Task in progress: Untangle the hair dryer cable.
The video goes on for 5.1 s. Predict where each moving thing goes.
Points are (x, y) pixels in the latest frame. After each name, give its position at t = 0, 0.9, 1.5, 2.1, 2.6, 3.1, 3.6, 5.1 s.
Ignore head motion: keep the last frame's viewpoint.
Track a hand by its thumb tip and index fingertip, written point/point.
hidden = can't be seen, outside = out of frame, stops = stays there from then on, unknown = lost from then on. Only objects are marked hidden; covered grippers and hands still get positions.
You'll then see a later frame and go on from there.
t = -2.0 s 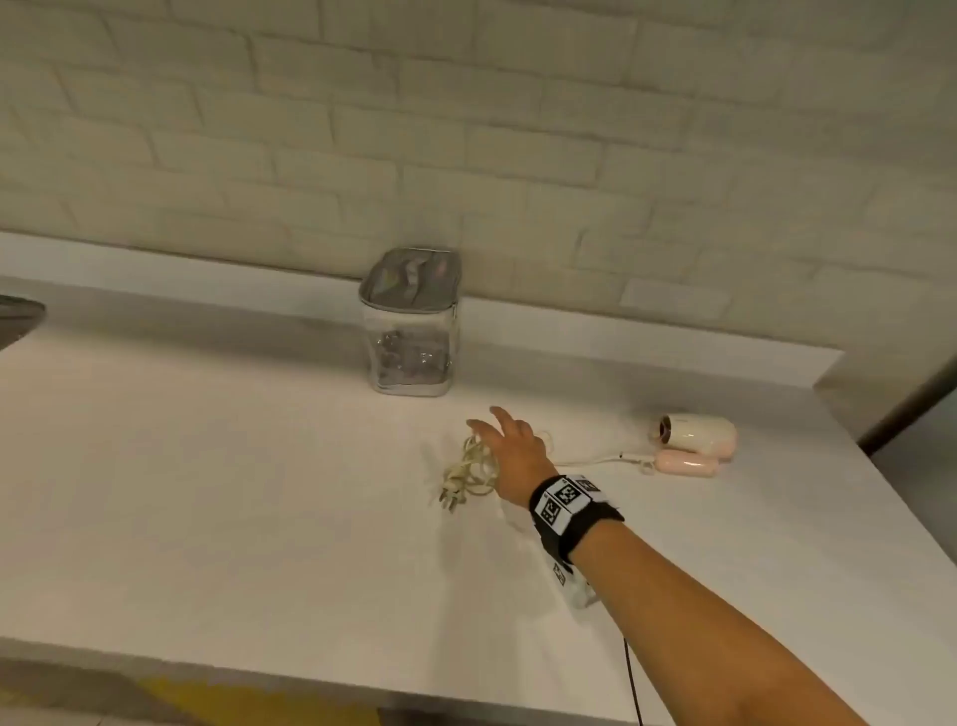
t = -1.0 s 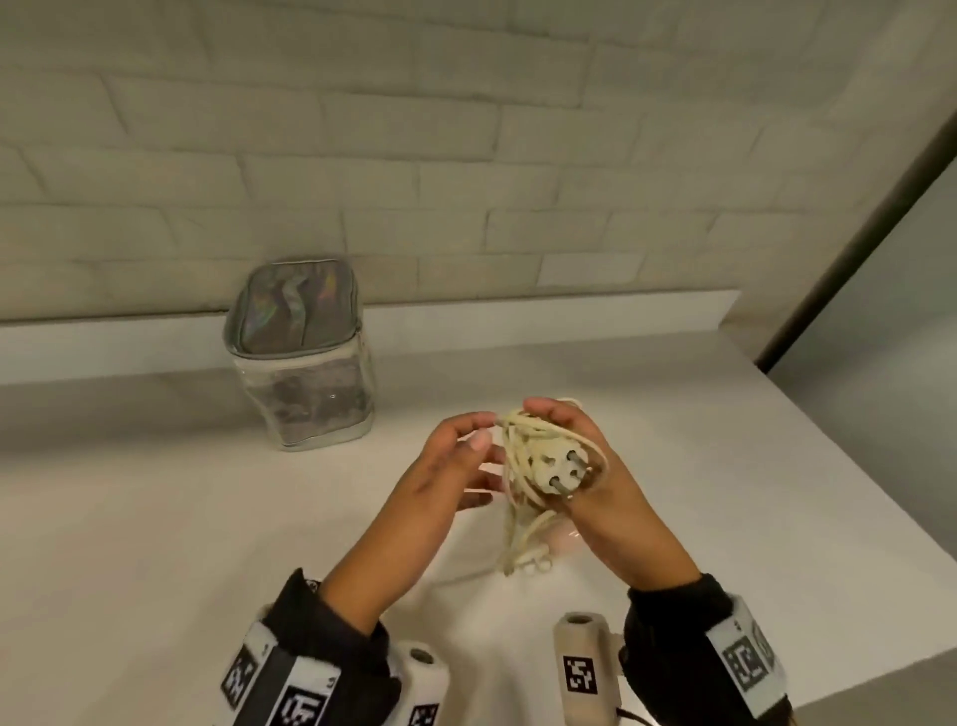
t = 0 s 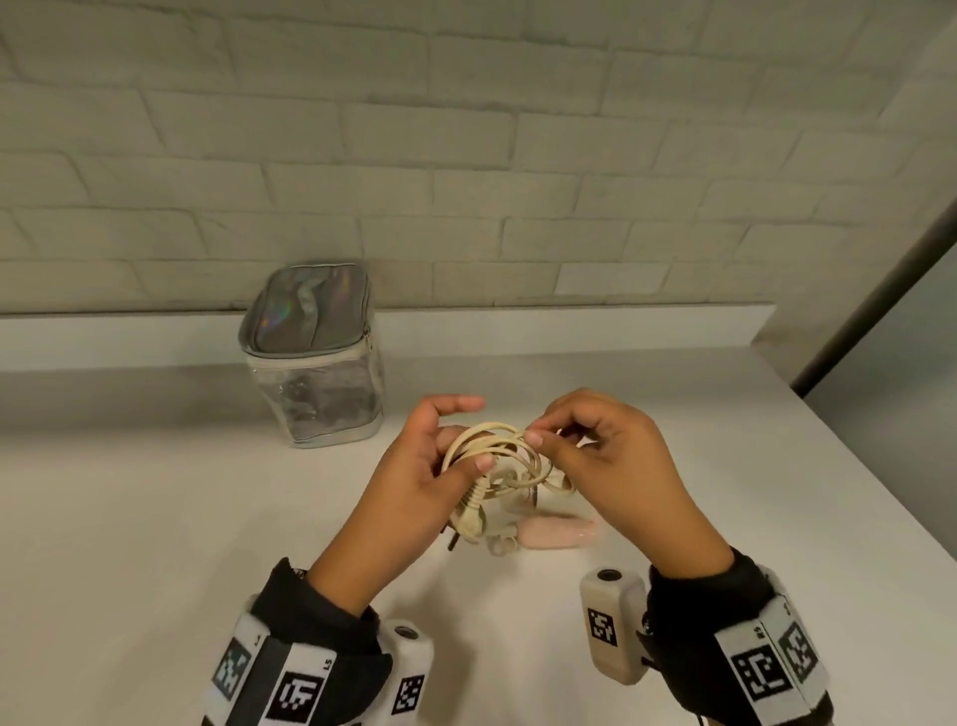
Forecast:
white and pink hair dryer with cream cable: (550, 513) (586, 495) (587, 493) (582, 517) (579, 533) (588, 541) (579, 491) (572, 488)
left hand: (489, 451)/(490, 410) (511, 439)/(521, 467) (468, 404)/(492, 437) (484, 395)/(524, 411) (520, 403)/(500, 360) (468, 389)/(451, 436) (377, 409)/(345, 445) (455, 434)/(470, 429)
right hand: (528, 432)/(529, 438) (606, 375)/(604, 428) (623, 397)/(608, 385) (570, 384)/(555, 395) (509, 481)/(510, 412) (589, 424)/(567, 381) (685, 395)/(670, 376) (595, 458)/(586, 443)

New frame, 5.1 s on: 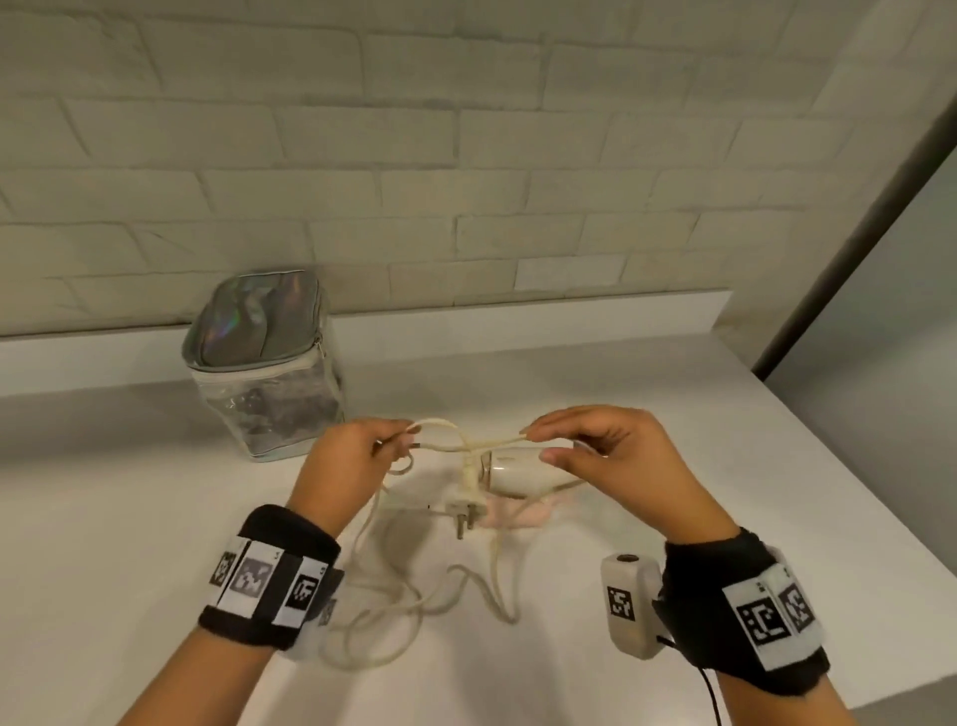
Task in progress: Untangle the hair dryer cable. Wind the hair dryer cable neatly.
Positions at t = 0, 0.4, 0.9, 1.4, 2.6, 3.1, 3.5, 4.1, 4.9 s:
white and pink hair dryer with cream cable: (523, 485) (521, 486) (530, 481) (500, 488) (507, 472) (499, 491) (497, 496) (524, 471) (510, 480)
left hand: (408, 438)/(423, 432) (380, 422)/(378, 415) (418, 450)/(404, 446) (451, 465)/(460, 464) (360, 430)/(385, 411) (352, 441)/(389, 425) (491, 476)/(486, 465) (358, 433)/(326, 379) (501, 447)/(498, 453)
right hand: (541, 454)/(530, 439) (584, 485)/(562, 487) (433, 494)/(428, 490) (452, 443)/(434, 450) (512, 435)/(495, 410) (485, 468)/(470, 448) (481, 456)/(476, 445) (542, 434)/(540, 410) (502, 434)/(497, 440)

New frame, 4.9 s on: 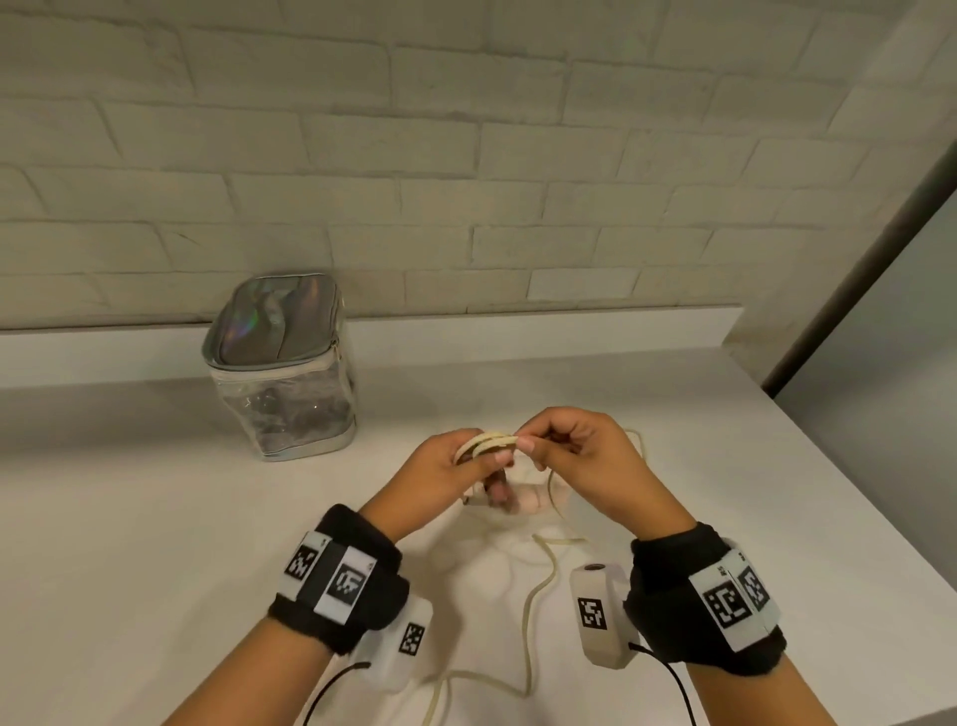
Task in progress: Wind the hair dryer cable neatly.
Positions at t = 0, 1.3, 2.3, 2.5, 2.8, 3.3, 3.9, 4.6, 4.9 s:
white and pink hair dryer with cream cable: (523, 488) (416, 546) (409, 559) (418, 561) (423, 550) (420, 537) (429, 553) (415, 550) (425, 549)
left hand: (515, 455)/(511, 461) (411, 367)/(416, 326) (415, 402)/(433, 406) (432, 406)/(456, 359) (401, 361)/(403, 315) (395, 360)/(431, 365) (439, 369)/(431, 451) (376, 373)/(405, 401) (406, 374)/(446, 383)
right hand: (517, 441)/(513, 447) (456, 486)/(438, 477) (536, 376)/(534, 381) (509, 361)/(513, 377) (447, 473)/(427, 462) (489, 464)/(478, 472) (449, 396)/(438, 417) (546, 435)/(531, 435) (495, 460)/(479, 450)

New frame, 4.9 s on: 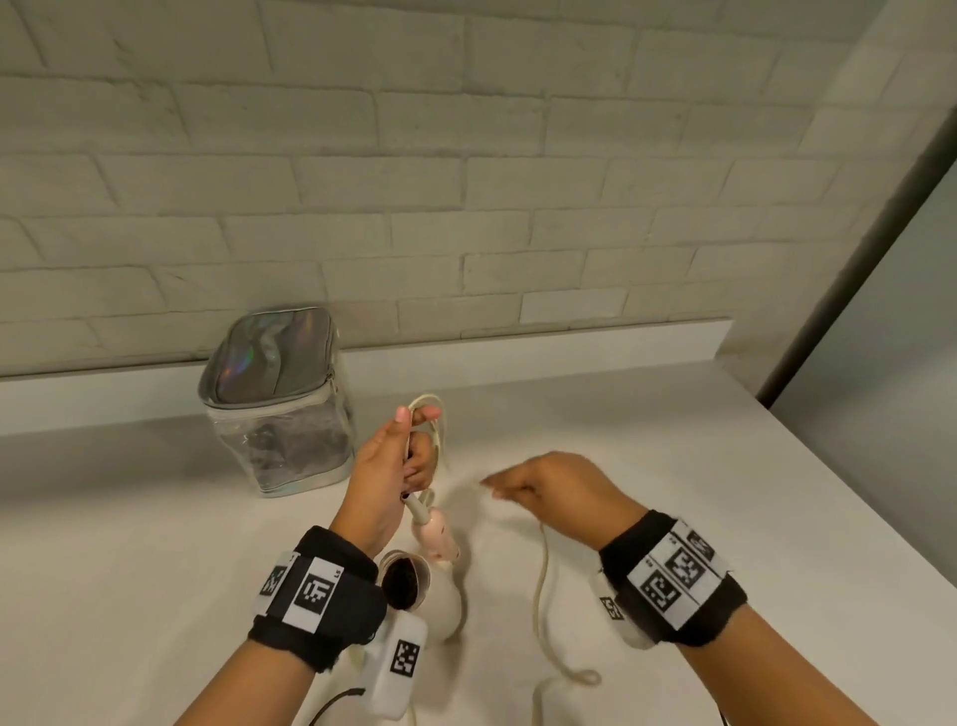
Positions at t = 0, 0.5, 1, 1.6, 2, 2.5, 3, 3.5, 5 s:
white and pink hair dryer with cream cable: (428, 584) (454, 587) (439, 598) (433, 585) (455, 580) (450, 595) (409, 578) (439, 603) (425, 596)
left hand: (402, 406)/(443, 413) (465, 432)/(481, 402) (474, 449)/(499, 478) (409, 412)/(450, 426) (449, 422)/(464, 401) (486, 468)/(492, 494) (436, 386)/(414, 440) (424, 416)/(422, 467) (472, 474)/(467, 455)
right hand: (495, 488)/(479, 478) (485, 468)/(474, 474) (538, 411)/(536, 409) (480, 516)/(494, 511) (472, 468)/(472, 461) (514, 434)/(543, 437) (551, 368)/(590, 390) (528, 384)/(535, 390) (516, 560)/(482, 506)

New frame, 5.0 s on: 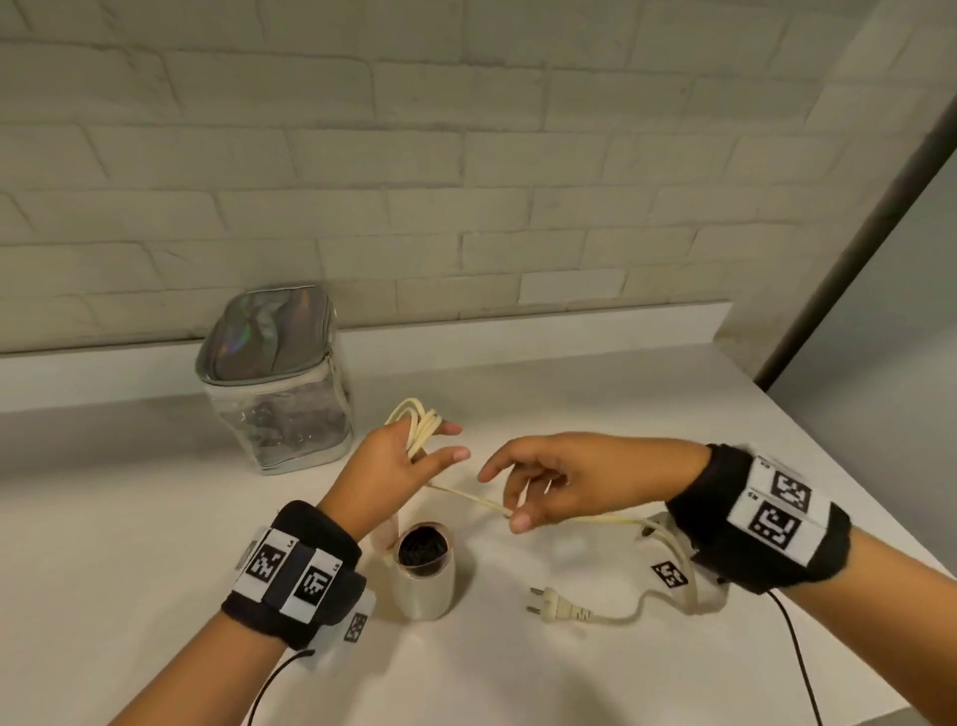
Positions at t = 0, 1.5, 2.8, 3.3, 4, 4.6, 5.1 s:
white and pink hair dryer with cream cable: (422, 566) (447, 547) (438, 569) (440, 558) (433, 577) (431, 581) (433, 614)
left hand: (468, 449)/(464, 430) (430, 380)/(447, 387) (437, 405)/(447, 461) (448, 405)/(454, 448) (471, 466)/(469, 455) (455, 447)/(462, 464) (461, 454)/(468, 464)
right hand: (511, 531)/(478, 480) (467, 481)/(469, 476) (464, 469)/(456, 468) (455, 455)/(458, 439) (476, 444)/(486, 456) (533, 395)/(515, 398) (482, 432)/(470, 439)

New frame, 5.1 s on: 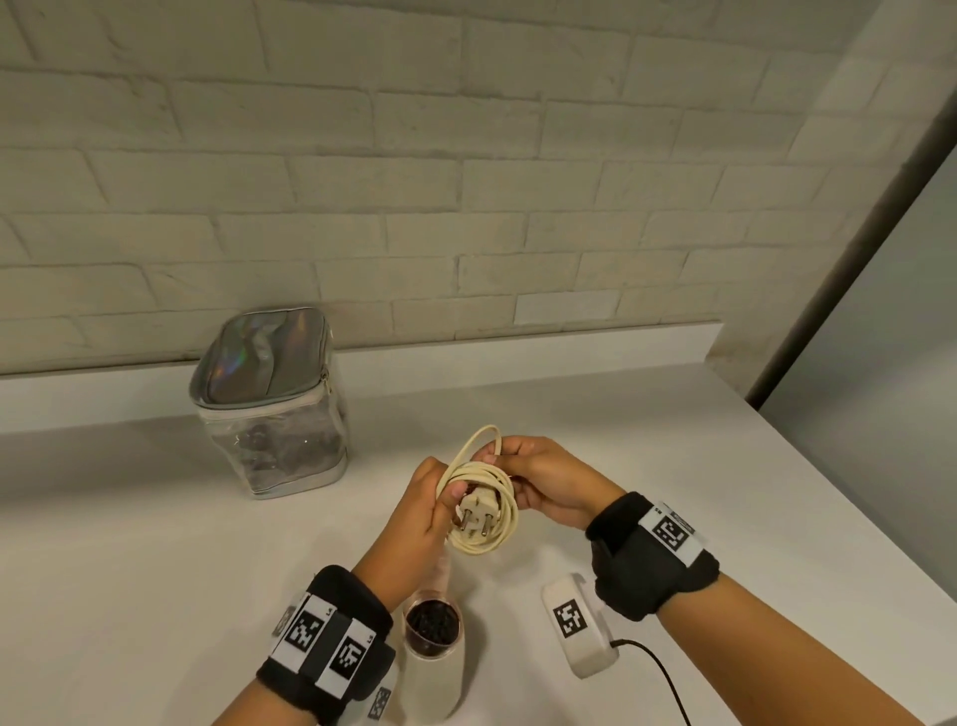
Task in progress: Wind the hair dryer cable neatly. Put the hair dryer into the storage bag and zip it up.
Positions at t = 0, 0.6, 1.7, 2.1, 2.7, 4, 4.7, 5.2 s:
white and pink hair dryer with cream cable: (432, 647) (436, 633) (428, 634) (432, 634) (430, 625) (669, 524) (668, 514) hidden
left hand: (460, 478)/(467, 489) (446, 457)/(452, 465) (455, 457)/(467, 466) (455, 455)/(462, 464) (431, 448)/(437, 455) (417, 591)/(422, 578) unknown
right hand: (481, 456)/(468, 463) (467, 508)/(454, 471) (489, 441)/(483, 451) (484, 448)/(452, 457) (476, 516)/(453, 476) (604, 552)/(565, 499) unknown

